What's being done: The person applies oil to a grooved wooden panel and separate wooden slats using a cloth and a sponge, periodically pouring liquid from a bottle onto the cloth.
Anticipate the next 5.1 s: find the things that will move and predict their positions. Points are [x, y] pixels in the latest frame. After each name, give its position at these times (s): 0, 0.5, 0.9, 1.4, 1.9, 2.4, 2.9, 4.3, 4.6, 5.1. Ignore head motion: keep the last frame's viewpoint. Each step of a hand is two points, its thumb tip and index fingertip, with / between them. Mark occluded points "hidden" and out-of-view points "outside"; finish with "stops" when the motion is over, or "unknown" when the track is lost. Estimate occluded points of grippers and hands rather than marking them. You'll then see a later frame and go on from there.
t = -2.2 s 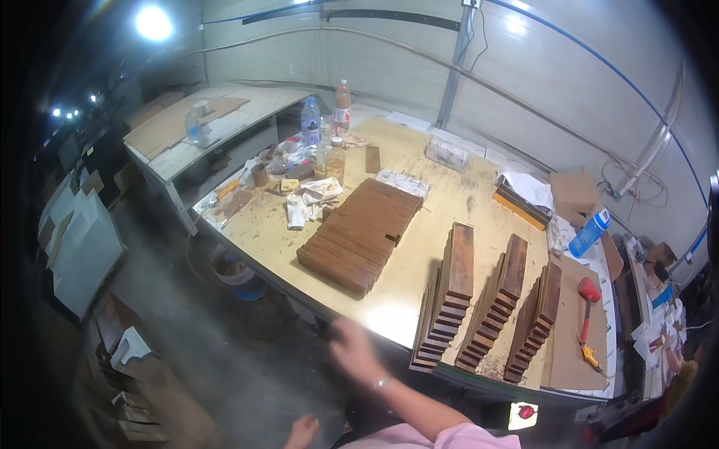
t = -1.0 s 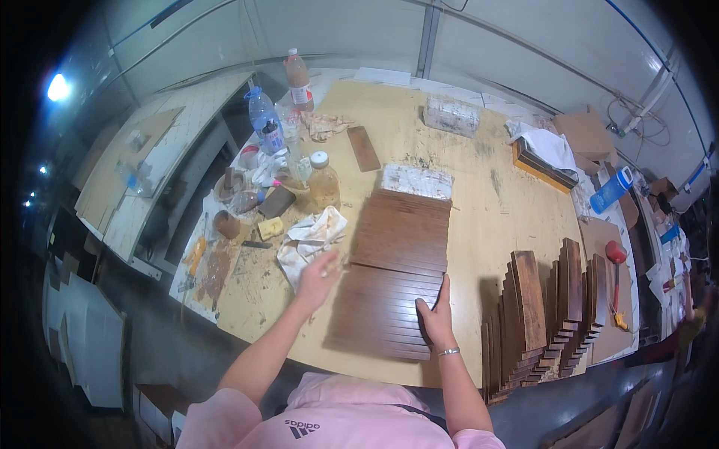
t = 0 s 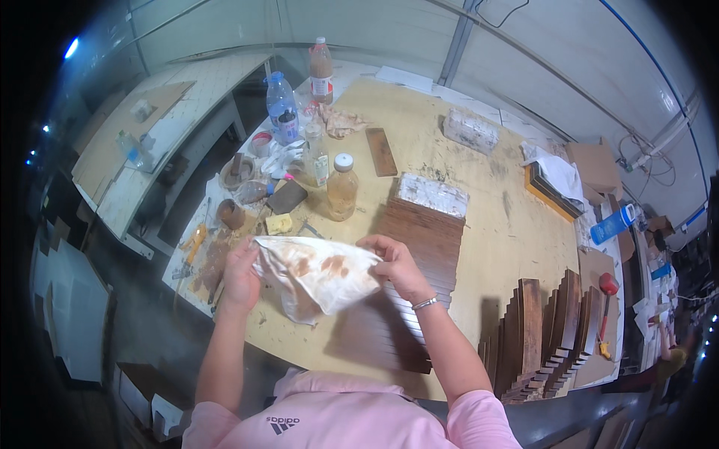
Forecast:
stained white cloth: [315, 273] [308, 277] [339, 289] [320, 281] [330, 279] [282, 296] [307, 285] [294, 291] [295, 299] [328, 288]
white-capped bottle of amber oil: [343, 189] [343, 189] [343, 189] [343, 189] [343, 189] [343, 189] [323, 214] [353, 201] [346, 199] [346, 199]
left hand: [257, 247]/[267, 237] [263, 234]/[269, 235] [304, 286]/[307, 284] [298, 276]/[304, 271] [333, 293]/[324, 243] [265, 275]/[272, 255] [295, 254]/[295, 239] [272, 265]/[281, 255] [275, 279]/[283, 260] [367, 292]/[381, 285]
right hand: [369, 270]/[357, 252] [356, 283]/[343, 281] [368, 254]/[354, 245] [357, 268]/[357, 243] [354, 268]/[338, 267] [352, 210]/[375, 182] [346, 231]/[336, 198] [343, 217]/[357, 188] [386, 271]/[403, 225] [432, 302]/[455, 280]

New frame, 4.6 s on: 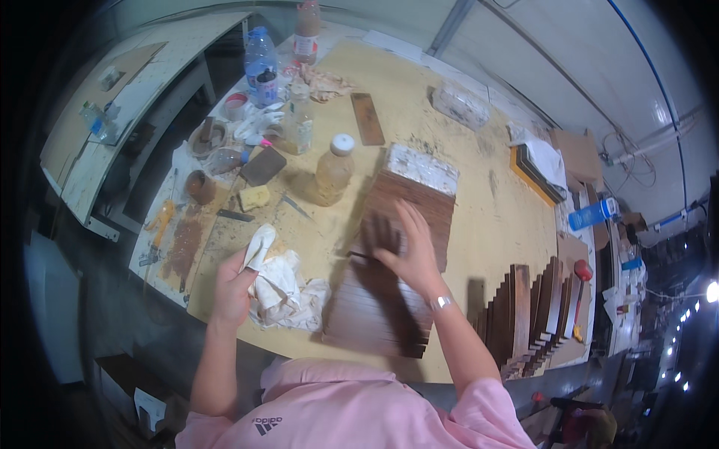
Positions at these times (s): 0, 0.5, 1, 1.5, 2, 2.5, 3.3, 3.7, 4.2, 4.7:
stained white cloth: [280, 284] [315, 269] [306, 268] [293, 259] [293, 270] [283, 277] [283, 280] [283, 279] [273, 279] [271, 278]
left hand: [258, 264]/[266, 240] [357, 272]/[371, 264] [333, 241]/[338, 228] [282, 228]/[292, 214] [273, 260]/[288, 242] [292, 302]/[298, 283] [298, 312]/[307, 294] [304, 311]/[310, 294] [285, 298]/[293, 285] [271, 301]/[275, 291]
right hand: [378, 251]/[400, 202] [421, 282]/[444, 260] [420, 279]/[444, 257] [418, 275]/[441, 255] [423, 277]/[442, 257] [427, 274]/[444, 254] [430, 273]/[448, 252] [433, 272]/[450, 251] [419, 283]/[435, 255] [359, 305]/[369, 279]

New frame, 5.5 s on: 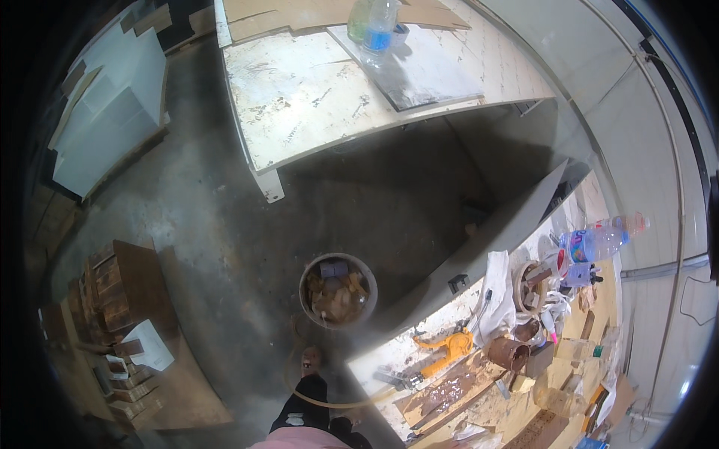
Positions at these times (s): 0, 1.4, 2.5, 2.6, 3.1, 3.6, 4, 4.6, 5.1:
stained white cloth: [472, 437] outside outside outside [495, 435] [526, 439] [519, 438] [518, 442] outside
left hand: outside outside/[488, 441] outside outside [512, 428]/[511, 424] [530, 439]/[536, 431] [514, 441]/[523, 440] outside outside
right hand: outside outside outside outside outside/[529, 446] outside/[533, 444] outside/[535, 442] outside/[536, 441] outside

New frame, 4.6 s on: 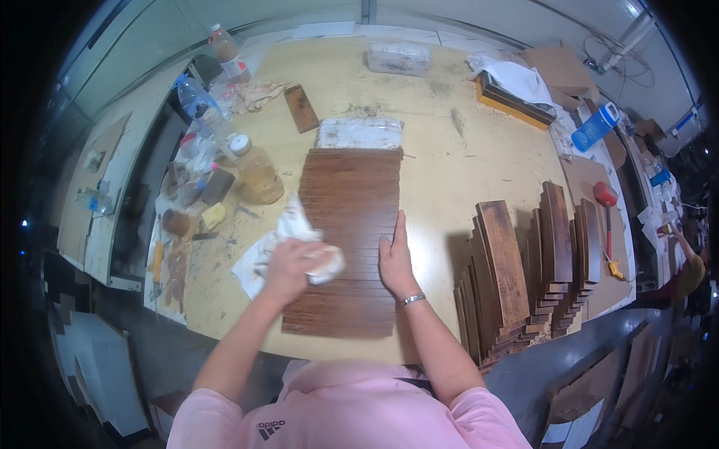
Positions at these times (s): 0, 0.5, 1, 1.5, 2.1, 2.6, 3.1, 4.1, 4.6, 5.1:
stained white cloth: [285, 249] [262, 268] [297, 274] [247, 285] [243, 293] [259, 311] [235, 295] [218, 275] [240, 269] [241, 268]
white-capped bottle of amber oil: [256, 171] [256, 171] [256, 171] [256, 171] [256, 171] [256, 171] [256, 171] [256, 165] [229, 235] [242, 203]
left hand: [306, 264]/[325, 256] [256, 269]/[265, 248] [323, 318]/[349, 301] [240, 290]/[249, 279] [232, 290]/[246, 287] [221, 320]/[232, 324] [181, 283]/[181, 281] [188, 280]/[199, 262] [215, 254]/[220, 240] [219, 252]/[225, 242]
right hand: [384, 237]/[403, 212] [379, 297]/[419, 243] [361, 336]/[395, 274] [362, 326]/[387, 272] [271, 287]/[273, 276] [279, 267]/[279, 273] [251, 246]/[242, 252] [259, 186]/[269, 152] [255, 230]/[237, 217] [259, 206]/[245, 199]

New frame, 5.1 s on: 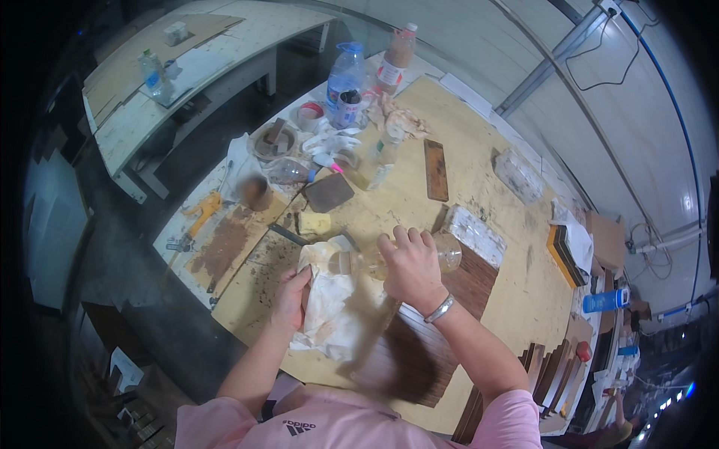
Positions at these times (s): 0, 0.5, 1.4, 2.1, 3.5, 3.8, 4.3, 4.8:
stained white cloth: [328, 299] [325, 300] [366, 359] [310, 322] [354, 353] [373, 363] [336, 318] [332, 325]
white-capped bottle of amber oil: [395, 258] [375, 252] [408, 236] stops
left hand: [310, 267]/[321, 261] [301, 274]/[312, 269] [392, 396]/[411, 383] [328, 347]/[339, 328] [377, 385]/[389, 378] [385, 394]/[396, 386] [337, 349]/[348, 342] [348, 353]/[358, 348]
right hand: [394, 262]/[385, 246] [387, 259]/[384, 238] [403, 402]/[435, 362] [404, 394]/[437, 361] stops

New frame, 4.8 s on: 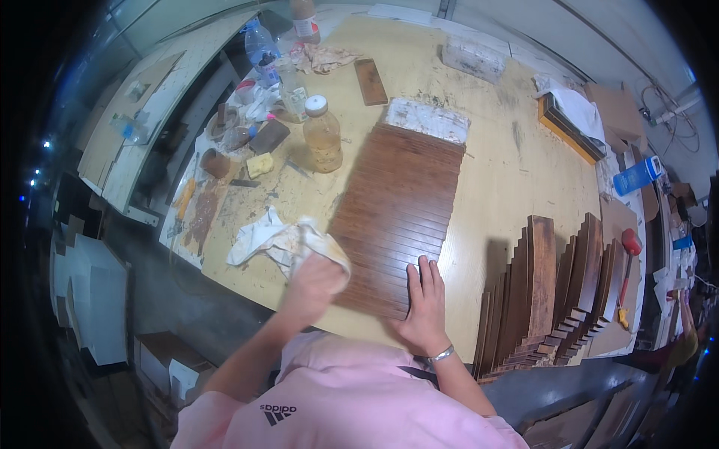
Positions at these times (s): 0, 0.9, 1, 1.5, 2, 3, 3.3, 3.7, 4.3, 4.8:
stained white cloth: [290, 246] [342, 219] [357, 212] [362, 206] [364, 214] [335, 200] [324, 207] [341, 215] [295, 224] [346, 263]
left hand: [315, 273]/[325, 266] [377, 245]/[391, 235] [368, 243]/[389, 233] [383, 235]/[401, 228] [395, 244]/[410, 242] [353, 231]/[360, 230] [320, 233]/[333, 227] [365, 255]/[373, 239] [290, 256]/[303, 248] [354, 318]/[369, 300]
right hand: [392, 315]/[412, 265] [410, 262]/[445, 236] [411, 262]/[447, 236] [407, 263]/[442, 236] stops

